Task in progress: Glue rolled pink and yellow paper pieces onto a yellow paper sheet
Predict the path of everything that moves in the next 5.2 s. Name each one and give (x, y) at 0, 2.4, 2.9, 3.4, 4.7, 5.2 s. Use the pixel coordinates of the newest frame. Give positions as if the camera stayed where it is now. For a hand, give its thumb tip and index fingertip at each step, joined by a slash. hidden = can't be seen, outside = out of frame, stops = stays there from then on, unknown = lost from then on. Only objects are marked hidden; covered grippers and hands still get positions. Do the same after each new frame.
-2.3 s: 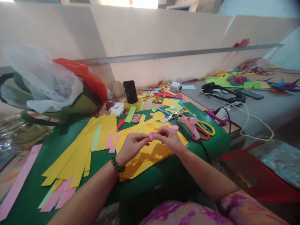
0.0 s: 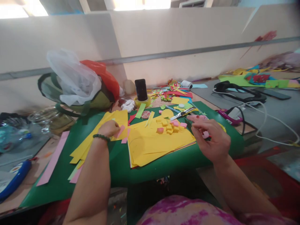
pink hot glue gun: (199, 119) (173, 138) (204, 120) (200, 114) (199, 117) (199, 117)
pink paper strip for a roll: (120, 131) (156, 144) (154, 143) (144, 141) (160, 128) (162, 128)
left hand: (117, 131)/(117, 132) (155, 144)/(152, 146) (156, 145)/(151, 146) (150, 141)/(140, 143) (160, 129)/(157, 131) (160, 132)/(159, 134)
right hand: (193, 128)/(191, 128) (173, 146)/(171, 147) (195, 125)/(190, 122) (193, 118)/(192, 121) (161, 130)/(162, 133) (161, 128)/(165, 132)

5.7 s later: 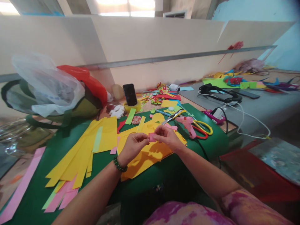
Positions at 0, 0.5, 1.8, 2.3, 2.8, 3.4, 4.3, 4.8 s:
flat pink paper strip: (115, 148) (115, 148) (116, 150) (111, 134) (120, 127) (125, 131) (114, 134) (114, 134)
left hand: (151, 140)/(151, 143) (151, 139)/(152, 140) (119, 141)/(118, 136) (111, 129)/(111, 131) (122, 120)/(119, 123) (126, 125)/(124, 127) (160, 128)/(166, 124) (150, 113)/(148, 114)
right hand: (152, 137)/(156, 134) (155, 134)/(158, 128) (178, 132)/(175, 133) (183, 121)/(182, 119) (156, 116)/(153, 117) (145, 117)/(144, 114) (173, 120)/(168, 120) (174, 125)/(170, 119)

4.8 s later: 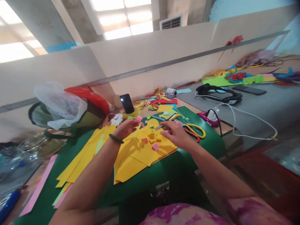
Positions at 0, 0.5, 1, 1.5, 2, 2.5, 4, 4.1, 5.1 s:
small pink paper roll: (145, 141) (145, 141) (145, 141) (146, 138) (137, 134) stops
small pink paper roll: (139, 119) (129, 127) (130, 130) (130, 132) (131, 135) stops
yellow paper circle: (151, 124) (151, 124) (151, 124) (151, 124) (151, 124) (151, 124) (152, 118) (151, 111) (149, 149)
yellow paper sheet with cut edge: (132, 161) (132, 161) (132, 161) (132, 161) (132, 161) (132, 161) (132, 161) (132, 159) (119, 154)
left hand: (139, 121)/(139, 122) (129, 125)/(129, 128) (141, 133)/(142, 132) (143, 139)/(142, 139) (128, 127)/(130, 124) (136, 141)/(138, 135) (134, 156)/(129, 151) (128, 154)/(125, 153) (113, 156)/(107, 157)
right hand: (160, 131)/(157, 126) (156, 117)/(155, 114) (142, 127)/(139, 126) (162, 140)/(159, 134) (161, 138)/(160, 132) (150, 156)/(149, 148) (151, 115)/(152, 112) (152, 108)/(153, 108) (150, 147)/(156, 150)

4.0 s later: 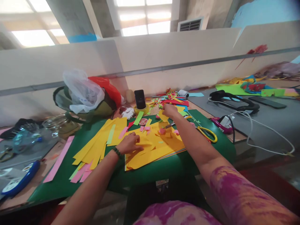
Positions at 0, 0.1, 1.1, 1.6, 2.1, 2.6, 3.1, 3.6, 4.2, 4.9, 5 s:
yellow paper circle: (164, 115) (165, 109) (160, 144) (155, 140) (151, 137) (156, 146) (159, 147) (159, 145) (158, 148) stops
yellow paper sheet with cut edge: (142, 152) (142, 150) (131, 143) (139, 137) (103, 143) (101, 143) stops
left hand: (144, 148)/(139, 143) (138, 145)/(135, 144) (126, 144)/(119, 145) (135, 148)/(131, 149) (99, 143)/(100, 137) (123, 130)/(122, 130) (151, 130)/(149, 134) (157, 145)/(155, 144) (154, 151)/(153, 155) (159, 158)/(156, 155) (159, 158)/(155, 155)
right hand: (163, 112)/(164, 110) (166, 106)/(166, 106) (162, 142)/(167, 145) unknown

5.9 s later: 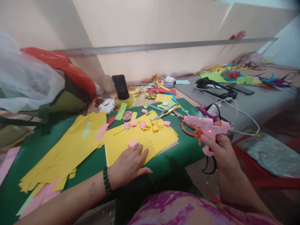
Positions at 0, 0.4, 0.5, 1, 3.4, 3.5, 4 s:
pink hot glue gun: (208, 128) (194, 135) (189, 137) (178, 145) (166, 147) (167, 151) (166, 145)
left hand: (151, 171)/(148, 153) (150, 179)/(148, 153) (150, 176)/(147, 155) (149, 169)/(145, 160) stops
right hand: (197, 135)/(200, 142) (183, 144)/(181, 143) (177, 144)/(176, 142) (172, 152)/(164, 143) (163, 156)/(155, 149) (163, 158)/(156, 150) (162, 154)/(153, 147)

